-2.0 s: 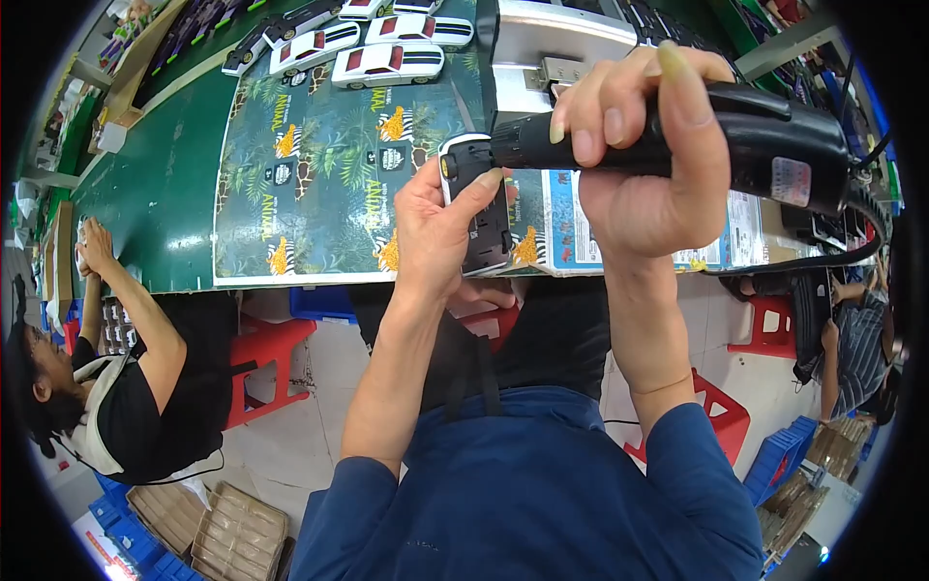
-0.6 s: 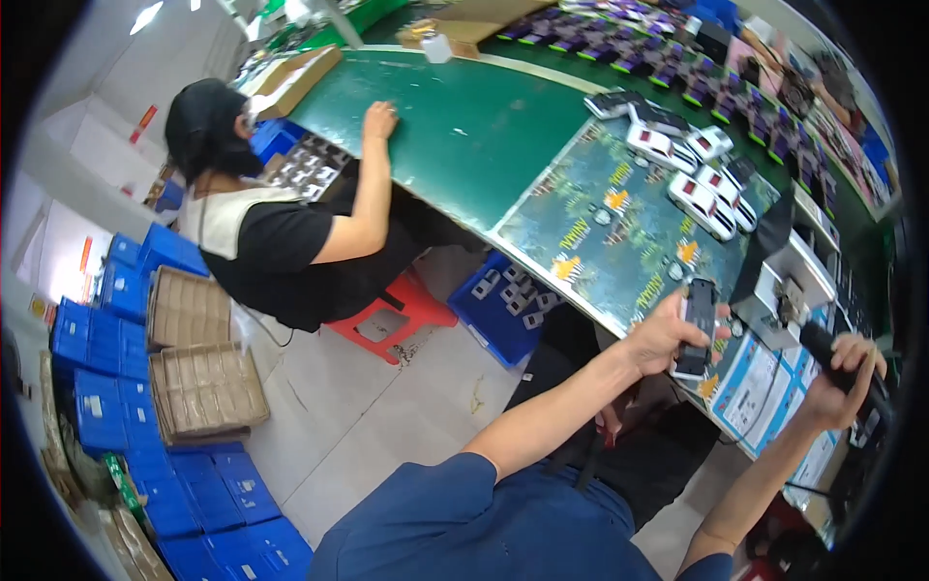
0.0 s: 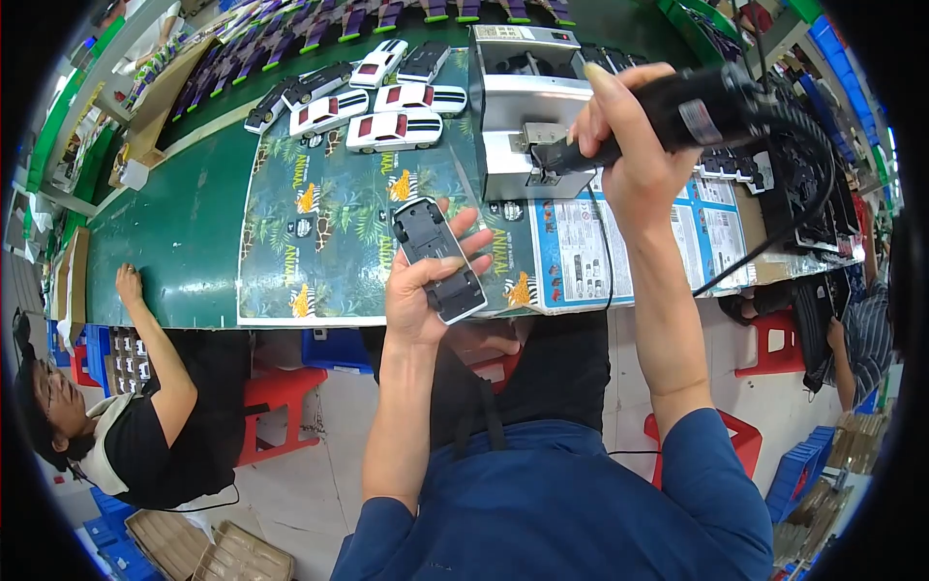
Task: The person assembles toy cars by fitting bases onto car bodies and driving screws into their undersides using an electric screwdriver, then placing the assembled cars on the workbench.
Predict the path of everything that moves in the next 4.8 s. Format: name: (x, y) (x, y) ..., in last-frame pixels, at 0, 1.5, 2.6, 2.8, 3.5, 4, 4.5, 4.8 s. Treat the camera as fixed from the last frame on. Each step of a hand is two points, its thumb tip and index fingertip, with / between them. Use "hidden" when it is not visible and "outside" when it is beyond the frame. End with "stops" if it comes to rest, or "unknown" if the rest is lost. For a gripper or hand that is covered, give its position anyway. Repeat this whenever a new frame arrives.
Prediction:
black electric screwdriver: (660, 119) (571, 249) (702, 248) (709, 233) (798, 308) (797, 309) (776, 260) (701, 138)
white toy car with black base: (438, 260) (441, 256) (310, 221) (105, 327) stops
white toy car with black base: hidden hidden hidden hidden (675, 141) (643, 143) (510, 250) (454, 260)
left hand: (451, 267)/(443, 206) (458, 248)/(445, 210) (343, 253)/(316, 192) (296, 282)/(237, 242) (679, 210)/(669, 177) (651, 139)/(624, 127) (512, 207)/(513, 200) (452, 229)/(456, 224)
right hand: (595, 82)/(606, 91) (497, 263)/(532, 249) (725, 230)/(717, 222) (720, 204)/(716, 201) (777, 295)/(787, 284) (796, 307)/(792, 288) (794, 243)/(783, 236) (671, 93)/(675, 92)

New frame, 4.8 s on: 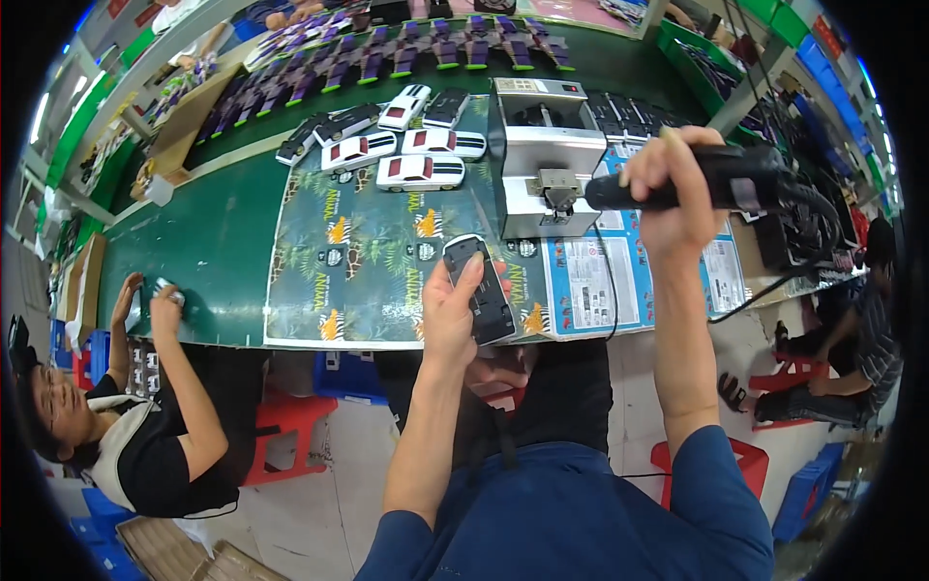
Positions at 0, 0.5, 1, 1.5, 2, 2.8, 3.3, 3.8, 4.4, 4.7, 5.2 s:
black electric screwdriver: (694, 180) (619, 152) (648, 176) (620, 235) (592, 228) (638, 228) (666, 176) (658, 180) (615, 148) (655, 240) (615, 274)
white toy car with black base: (479, 289) (470, 289) (497, 291) (490, 293) (491, 298) (478, 285) (458, 287) stops
left hand: (477, 261)/(480, 257) (476, 260)/(481, 256) (510, 261)/(511, 254) (505, 269)/(505, 257) (514, 286)/(506, 268) (492, 262)/(484, 247) (475, 295)/(447, 250) (479, 290)/(448, 247) stops
right hand: (669, 143)/(673, 141) (573, 124)/(592, 127) (628, 142)/(628, 146) (597, 205)/(603, 193) (510, 226)/(544, 218) (682, 215)/(659, 198) (631, 145)/(635, 141) (617, 157)/(611, 159) (558, 104)/(572, 138) (645, 206)/(621, 212) (576, 263)/(573, 263)

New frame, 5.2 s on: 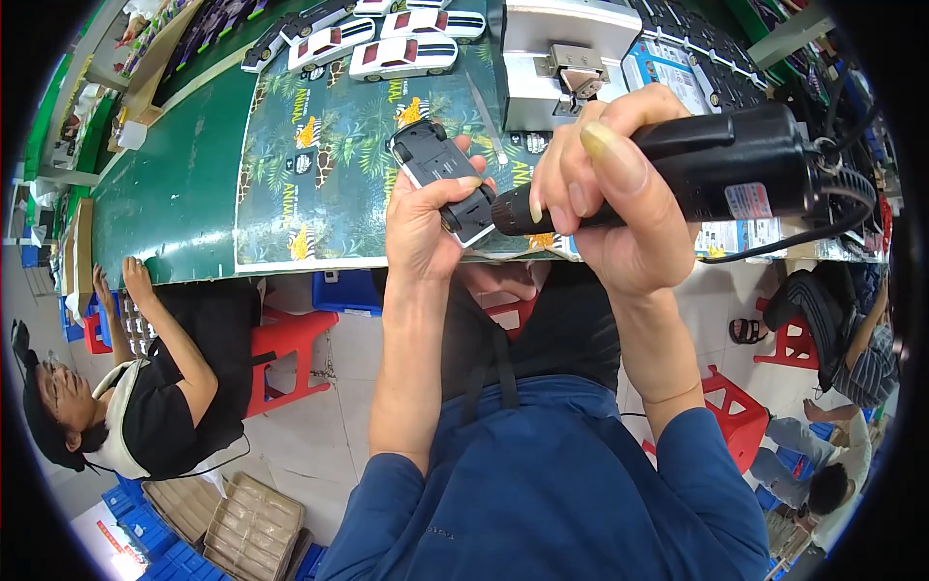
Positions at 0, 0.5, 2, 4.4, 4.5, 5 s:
black electric screwdriver: (668, 174) (644, 184) (758, 200) (792, 239) (793, 212) (745, 60)
white toy car with black base: (447, 183) (445, 183) (343, 146) (85, 288) stops
white toy car with black base: hidden hidden (744, 96) (731, 160) (641, 219) (476, 230)
left hand: (470, 185)/(443, 134) (457, 175)/(444, 142) (375, 187)/(366, 114) (726, 152)/(706, 127) (657, 167)/(643, 156) (502, 190)/(511, 184)
right hand: (608, 148)/(601, 150) (503, 198)/(551, 171) (751, 171)/(745, 168) (823, 220)/(813, 216) (830, 196)/(818, 193) (734, 4)/outside

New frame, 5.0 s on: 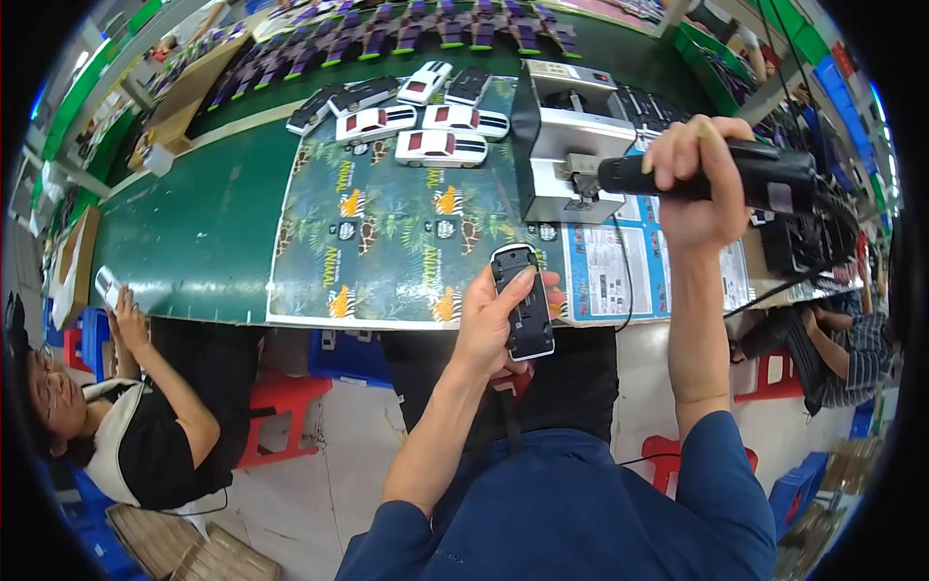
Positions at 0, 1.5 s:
black electric screwdriver: (711, 174) (673, 227)
white toy car with black base: (523, 301) (550, 293)
left hand: (528, 271)/(532, 267) (548, 274)/(545, 259)
right hand: (708, 136)/(705, 129) (609, 207)/(622, 215)

